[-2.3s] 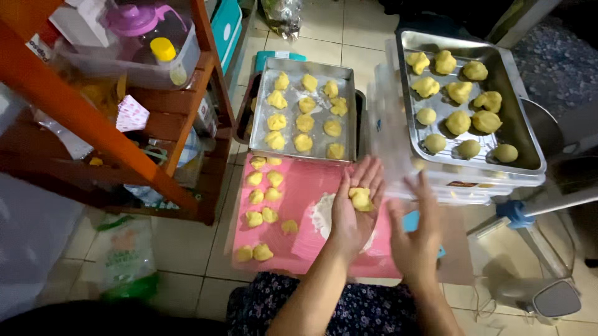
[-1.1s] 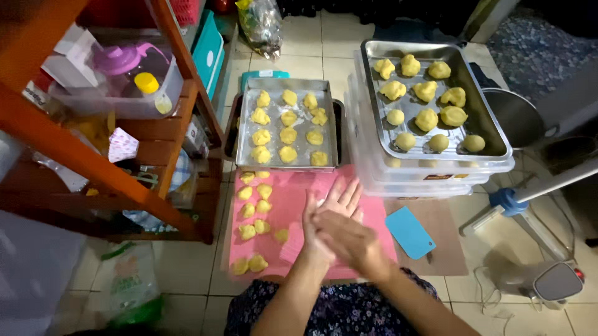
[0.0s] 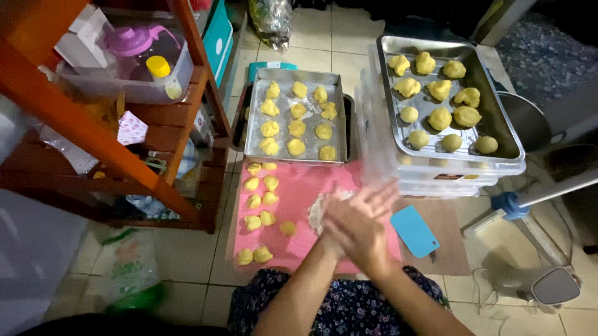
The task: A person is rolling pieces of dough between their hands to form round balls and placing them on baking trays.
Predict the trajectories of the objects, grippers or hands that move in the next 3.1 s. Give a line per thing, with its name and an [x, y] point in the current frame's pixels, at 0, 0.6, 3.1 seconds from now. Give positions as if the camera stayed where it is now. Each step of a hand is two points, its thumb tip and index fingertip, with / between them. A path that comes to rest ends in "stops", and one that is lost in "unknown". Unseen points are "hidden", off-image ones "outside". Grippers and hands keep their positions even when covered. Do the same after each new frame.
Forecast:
left hand: [342, 184]/[390, 180] [337, 183]/[389, 181] [323, 179]/[363, 167]
right hand: [341, 221]/[342, 212] [331, 219]/[334, 208] [329, 231]/[336, 204]

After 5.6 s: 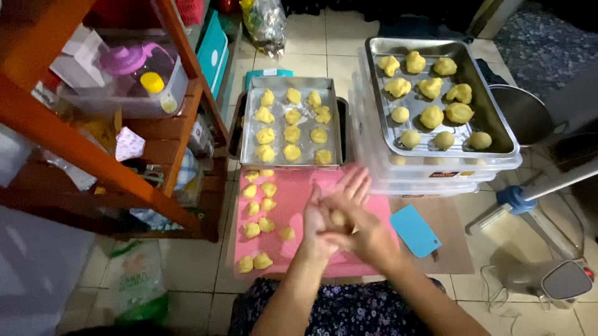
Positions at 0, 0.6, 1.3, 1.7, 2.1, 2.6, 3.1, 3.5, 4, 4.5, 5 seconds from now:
small yellow dough piece: [337, 217] [337, 217] [356, 195] [353, 202] [356, 196] [353, 205] [354, 194] [351, 195] [351, 195] hidden hidden
left hand: [305, 182]/[345, 167] [312, 183]/[345, 160] [352, 193]/[359, 186] [346, 184]/[358, 191] [351, 193]/[356, 182] [348, 186]/[360, 193] [354, 193]/[356, 185] [349, 186]/[353, 181] [338, 186]/[352, 184] [235, 161]/[238, 156] [221, 178]/[228, 165]
right hand: [319, 231]/[325, 202] [340, 227]/[337, 208] [354, 200]/[363, 186] [359, 200]/[361, 197] [356, 198]/[363, 185] [360, 199]/[360, 198] [359, 195]/[364, 195] [369, 196]/[363, 184] [348, 202]/[351, 183] [335, 218]/[324, 208] [341, 199]/[340, 196]

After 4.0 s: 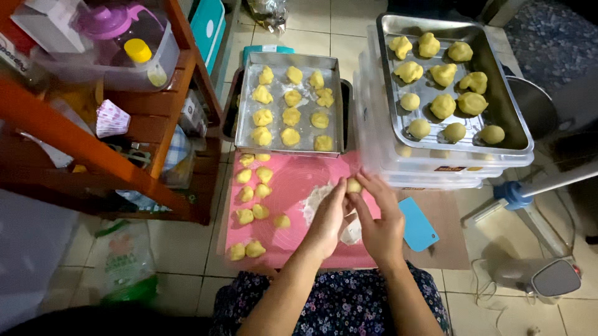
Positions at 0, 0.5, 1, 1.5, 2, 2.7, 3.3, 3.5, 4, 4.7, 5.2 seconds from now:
small yellow dough piece: [353, 186] hidden hidden hidden hidden [301, 173] stops
small yellow dough piece: [263, 157] [263, 157] [263, 157] [263, 157] [263, 157] [263, 157] [263, 157] [263, 157] [266, 157] [270, 158] [285, 161]
left hand: [342, 177]/[356, 175] [232, 146]/[236, 139] [216, 162]/[224, 148] [200, 162]/[207, 148] [213, 159]/[221, 147] [211, 160]/[212, 150] [215, 146]/[220, 138] [233, 151]/[239, 153] [235, 167]/[233, 165] [244, 172]/[243, 168] [247, 166]/[245, 158]
right hand: [353, 195]/[357, 175] [333, 208]/[322, 197] [340, 189]/[339, 185] [301, 170]/[303, 165] [297, 171]/[296, 169] [261, 170]/[258, 156] [275, 178]/[276, 162] [273, 175]/[270, 165] [268, 172]/[264, 164] [270, 171]/[277, 164] [294, 172]/[290, 168]

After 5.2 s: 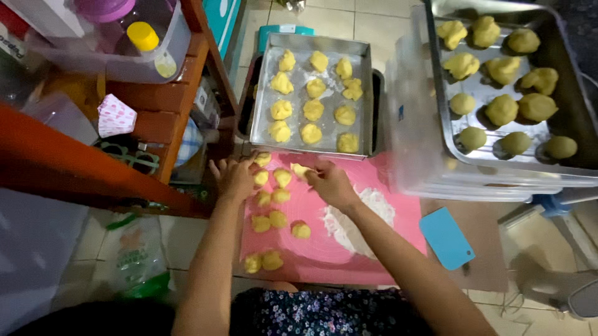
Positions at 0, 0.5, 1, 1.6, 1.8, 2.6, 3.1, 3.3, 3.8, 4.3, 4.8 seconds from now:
small yellow dough piece: [300, 171] [341, 201] hidden hidden hidden hidden hidden hidden hidden hidden hidden
left hand: [257, 164]/[255, 155] [305, 159]/[342, 164] [345, 186]/[369, 191] [335, 191]/[373, 176] [355, 201]/[400, 191] [355, 196]/[398, 195] [338, 199]/[389, 179] [367, 280]/[432, 206] [350, 201]/[404, 187] [333, 204]/[382, 184] [333, 207]/[389, 187]
right hand: [309, 176]/[305, 171] [341, 210]/[346, 188] [335, 252]/[321, 240] [343, 252]/[338, 235] [351, 254]/[350, 240] [344, 225]/[357, 226] [360, 249]/[355, 235] [358, 232]/[364, 224] [368, 228]/[373, 217] [357, 244]/[356, 231] [361, 246]/[363, 243]

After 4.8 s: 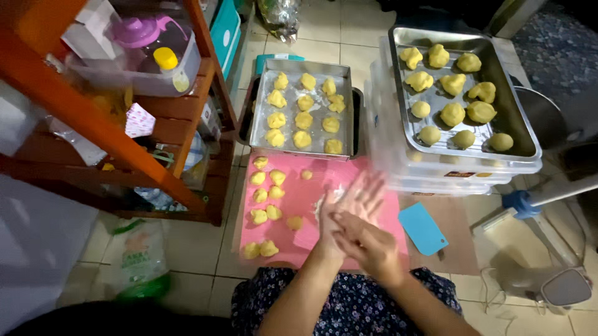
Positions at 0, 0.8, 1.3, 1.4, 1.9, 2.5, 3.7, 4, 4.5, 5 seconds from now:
small yellow dough piece: hidden hidden hidden hidden [298, 201] [362, 220] [378, 202] [374, 204] [378, 208] [379, 196]
left hand: [323, 188]/[369, 172] [339, 189]/[374, 186] [333, 180]/[375, 167] [352, 182]/[380, 184] [275, 174]/[303, 151] [343, 182]/[380, 170] [355, 191]/[375, 189] [366, 196]/[373, 189] [375, 194]/[380, 208] [378, 196]/[381, 185]
right hand: [348, 221]/[348, 217] [347, 210]/[351, 193] [343, 229]/[347, 211] [350, 210]/[354, 193] [309, 281]/[305, 271] [394, 266]/[398, 248] [384, 212]/[391, 195] [373, 215]/[395, 181] [384, 204]/[376, 199] [384, 199]/[391, 195]

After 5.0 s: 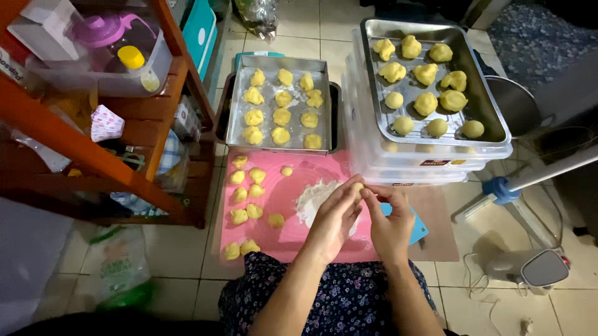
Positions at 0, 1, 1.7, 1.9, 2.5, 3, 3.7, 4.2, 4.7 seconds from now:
small yellow dough piece: [358, 188] [352, 196] [345, 190] [343, 188] [344, 187] [339, 203] [311, 193] [290, 186] hidden
small yellow dough piece: [276, 220] [276, 220] [276, 220] [276, 220] [276, 220] [276, 220] [276, 220] [285, 194] [297, 158]
left hand: [356, 187]/[360, 176] [340, 178]/[350, 181] [350, 186]/[354, 177] [344, 182]/[347, 174] [288, 162]/[296, 160] [220, 173]/[223, 165] [205, 177]/[206, 168] [216, 174]/[217, 165] [257, 151]/[269, 141]
right hand: [363, 191]/[369, 186] [358, 194]/[362, 193] [355, 190]/[357, 190] [359, 194]/[360, 175] [349, 186]/[350, 171] [336, 209]/[338, 205] [287, 192]/[286, 190] [278, 220]/[284, 217] [295, 169]/[298, 155]

